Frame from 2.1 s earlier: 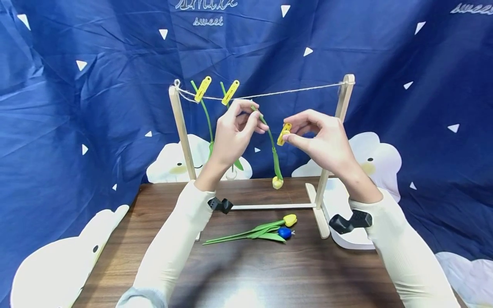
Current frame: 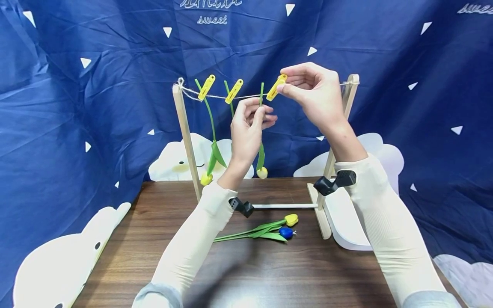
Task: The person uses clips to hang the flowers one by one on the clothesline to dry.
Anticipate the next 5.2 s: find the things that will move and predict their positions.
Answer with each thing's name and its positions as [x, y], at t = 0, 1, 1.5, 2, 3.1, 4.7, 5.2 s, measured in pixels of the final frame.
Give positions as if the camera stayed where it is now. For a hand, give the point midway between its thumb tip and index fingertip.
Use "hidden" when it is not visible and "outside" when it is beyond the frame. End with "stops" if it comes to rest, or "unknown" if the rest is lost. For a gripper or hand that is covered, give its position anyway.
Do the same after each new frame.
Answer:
yellow clothespin: [277, 87] [269, 85] [265, 87] [262, 92] stops
left hand: [269, 103] [267, 101] [265, 101] [263, 105] [250, 159] [216, 239] [215, 242]
right hand: [285, 79] [278, 75] [273, 77] [270, 83] [330, 133] [356, 203] [355, 203]

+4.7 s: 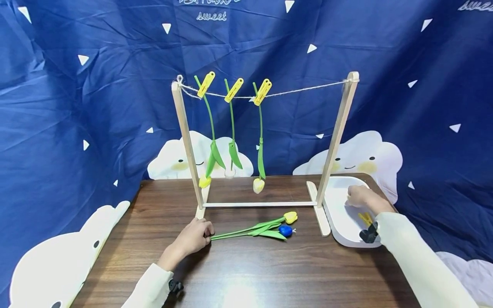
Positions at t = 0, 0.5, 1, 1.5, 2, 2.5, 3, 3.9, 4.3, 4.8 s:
blue tulip: [258, 234] [257, 232] [255, 230] [252, 226] [253, 219] [257, 210] [271, 197] [285, 165] [292, 147] [285, 144]
yellow clothespin: hidden hidden hidden [343, 191] [346, 181] [344, 164] [344, 151] [315, 131] [306, 108] [303, 87]
left hand: [216, 237] [215, 240] [217, 235] [223, 223] [232, 206] [244, 188] [259, 168] [285, 131] [293, 111] [294, 100]
right hand: [355, 200] [354, 201] [354, 203] [352, 193] [350, 182] [352, 164] [351, 150] [323, 127] [314, 104] [312, 80]

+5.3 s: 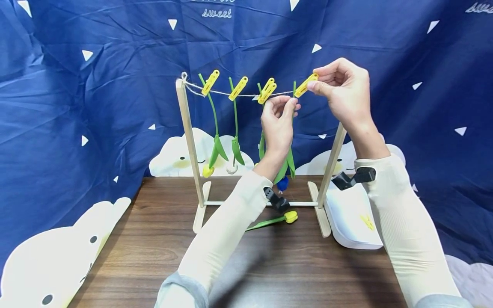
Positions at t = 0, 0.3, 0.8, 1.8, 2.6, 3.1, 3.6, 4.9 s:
blue tulip: [289, 152] [288, 156] [279, 162] [289, 159] [290, 141] stops
left hand: [298, 98] [296, 98] [294, 98] [299, 105] [297, 114] [295, 124] [279, 168] [220, 237]
right hand: [317, 77] [316, 74] [307, 78] [305, 79] [322, 75] [345, 100] [351, 157] unknown

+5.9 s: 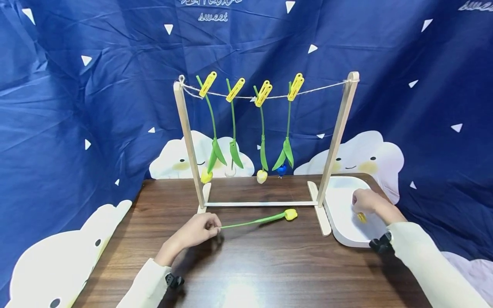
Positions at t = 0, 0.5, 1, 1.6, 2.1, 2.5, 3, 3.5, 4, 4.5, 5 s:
bright yellow tulip: [257, 222] [257, 213] [262, 206] [270, 195] [287, 184] [300, 169] [312, 154] [315, 140] stops
yellow clothespin: [361, 216] [351, 195] [343, 172] [334, 152] [327, 136] [328, 123] [337, 99] [340, 89] [331, 80] [323, 84] [323, 84]
left hand: [225, 230] [233, 207] [248, 191] [270, 180] [291, 163] [307, 144] [321, 123] [326, 106] [324, 102] stops
right hand: [363, 207] [355, 191] [347, 170] [339, 150] [335, 132] [335, 119] [344, 94] [350, 81] [342, 70] [332, 75] [332, 75]

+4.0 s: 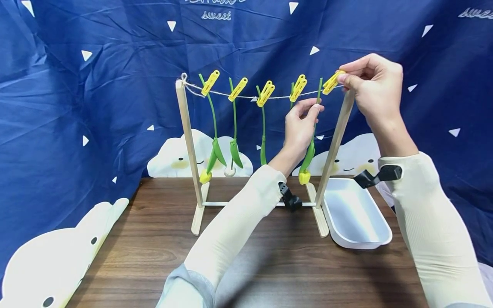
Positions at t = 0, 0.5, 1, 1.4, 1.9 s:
right hand: [345, 72] [334, 77] stops

